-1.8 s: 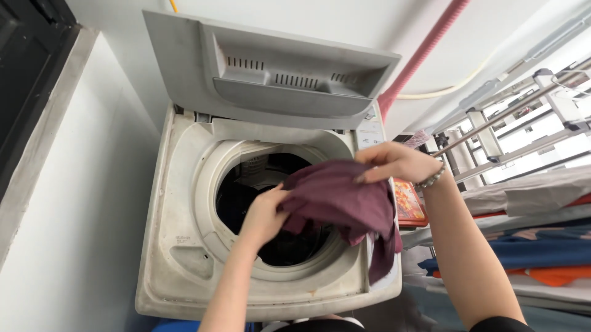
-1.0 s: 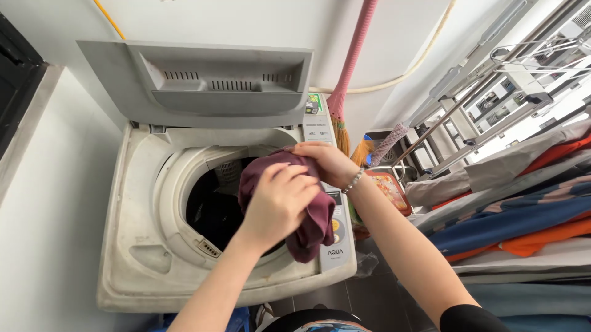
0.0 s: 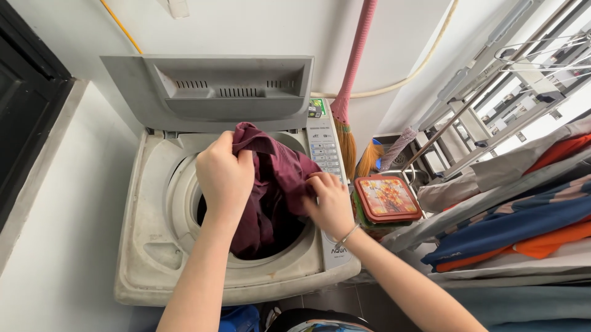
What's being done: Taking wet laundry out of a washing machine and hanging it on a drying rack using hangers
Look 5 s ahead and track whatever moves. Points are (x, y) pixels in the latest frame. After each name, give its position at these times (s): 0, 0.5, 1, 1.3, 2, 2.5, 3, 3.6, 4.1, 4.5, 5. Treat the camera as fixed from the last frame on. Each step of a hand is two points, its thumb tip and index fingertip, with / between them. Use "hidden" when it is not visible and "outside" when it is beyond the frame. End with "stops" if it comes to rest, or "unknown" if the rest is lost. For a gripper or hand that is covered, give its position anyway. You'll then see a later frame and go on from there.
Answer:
maroon collared shirt: (272, 184) (267, 184) (264, 192) (270, 190) (277, 192) (280, 193) (274, 190) (258, 188) (267, 185) (270, 165) (332, 157)
left hand: (238, 141)/(241, 148) (216, 163)/(217, 159) (205, 176)/(189, 171) (238, 186)/(208, 167) (222, 214)/(213, 193) (225, 207)/(224, 208) (203, 183)/(193, 169) (208, 161)/(212, 156) (206, 158)/(206, 149) (211, 151)/(212, 150) (277, 135)/(288, 147)
right hand: (305, 201)/(307, 186) (330, 143)/(325, 143) (310, 145)/(305, 148) (304, 149)/(301, 152) (320, 146)/(315, 146) (326, 138)/(325, 141) (312, 141)/(307, 144) (283, 199)/(297, 153) (330, 161)/(328, 153) (343, 115)/(331, 110) (429, 95)/(421, 97)

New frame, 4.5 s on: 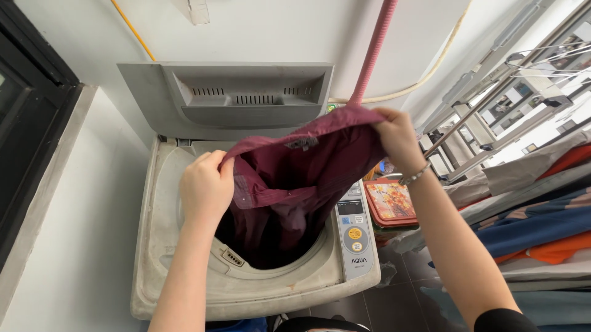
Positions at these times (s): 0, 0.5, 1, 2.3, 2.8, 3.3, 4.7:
maroon collared shirt: (291, 175) (356, 167) (526, 209) outside outside outside outside
left hand: (231, 161)/(231, 160) (297, 144)/(308, 156) (521, 145)/(514, 162) outside outside outside (450, 271)/(444, 274)
right hand: (366, 124)/(354, 119) (461, 105)/(453, 107) outside outside outside unknown

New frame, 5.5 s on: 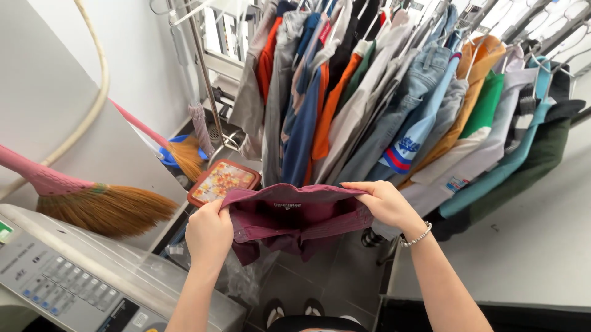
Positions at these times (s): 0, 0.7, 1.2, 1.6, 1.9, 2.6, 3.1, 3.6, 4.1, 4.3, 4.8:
maroon collared shirt: (295, 217) (240, 166) (219, 118) (225, 102) (226, 100) (228, 102) (227, 97) (228, 99) (232, 94) (238, 87) (242, 81)
metal wire hanger: hidden hidden outside outside outside outside outside (235, 1) (233, 7) (234, 4) outside
left hand: (224, 208)/(227, 206) (174, 131)/(169, 158) (175, 88)/(172, 115) (178, 78)/(179, 101) (181, 79)/(181, 100) (186, 79)/(184, 97) (186, 77)/(182, 95) (189, 75)/(186, 96) (207, 67)/(208, 72) (214, 46)/(214, 49) (215, 24)/(219, 33)
right hand: (358, 195)/(341, 185) (289, 127)/(281, 133) outside (237, 11)/(242, 20) (241, 13)/(248, 14) outside outside (222, 8)/(227, 11) (228, 15)/(227, 19) stops

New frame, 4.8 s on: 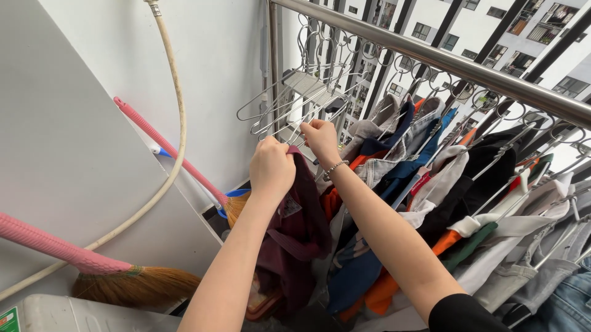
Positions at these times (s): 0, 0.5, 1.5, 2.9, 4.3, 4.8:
maroon collared shirt: (297, 221) (294, 225) (295, 226) (290, 224) (287, 236) (253, 306)
metal wire hanger: (319, 113) (330, 109) (329, 115) (321, 118) (349, 186) (389, 284)
left hand: (284, 153)/(287, 160) (275, 156)/(278, 165) (277, 159)/(278, 169) (280, 157)/(280, 167) (270, 171)/(271, 167) (213, 216)/(214, 231)
right hand: (304, 130)/(302, 136) (314, 116)/(311, 122) (332, 116)/(323, 115) (318, 132)/(316, 127) (359, 221)/(347, 204) outside

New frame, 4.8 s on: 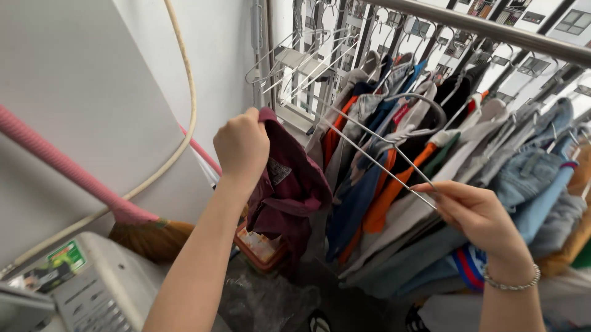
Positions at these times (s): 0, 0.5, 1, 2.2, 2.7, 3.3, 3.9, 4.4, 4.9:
maroon collared shirt: (286, 189) (255, 280) (264, 323) (300, 322) outside outside outside (294, 326) (300, 318)
metal wire hanger: (383, 152) (394, 248) (392, 275) (314, 263) (323, 260) (305, 276) (329, 321) (275, 300) (275, 294)
left hand: (252, 123)/(253, 135) (210, 187)/(210, 202) (217, 232)/(222, 240) (303, 249)/(298, 257) (333, 278)/(305, 275) (317, 275)/(298, 276) (336, 321)/(323, 321) (265, 306)/(263, 303) (274, 297)/(258, 307)
right hand: (441, 197)/(420, 187) (480, 315)/(453, 308) (498, 326)/(471, 318) (382, 285)/(368, 288) (377, 278)/(366, 283) (397, 263)/(379, 269) (318, 291)/(302, 254) (353, 261)/(357, 261) (394, 246)/(397, 251)

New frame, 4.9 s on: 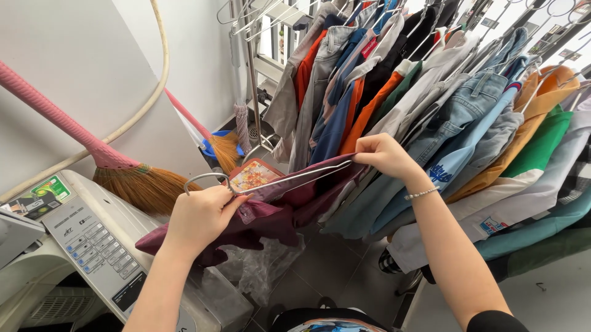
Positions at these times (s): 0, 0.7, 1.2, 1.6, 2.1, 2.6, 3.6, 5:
maroon collared shirt: (268, 217) (291, 223) (278, 226) (281, 226) (301, 220) (270, 201) (222, 95) (307, 40)
metal wire hanger: (245, 198) (279, 196) (278, 195) (287, 189) (288, 160) (242, 159) (208, 24) outside
left hand: (242, 197)/(229, 206) (284, 194)/(274, 204) (282, 194)/(269, 203) (256, 196)/(250, 191) (260, 176)/(238, 184) (268, 180)/(260, 183) (197, 45)/(198, 51) (312, 12)/(312, 13)
right hand: (354, 159)/(356, 163) (306, 200)/(314, 206) (325, 186)/(329, 175) (342, 185)/(352, 192) (331, 187)/(331, 198) (261, 209)/(267, 206) (292, 63)/(295, 51) (319, 63)/(326, 58)

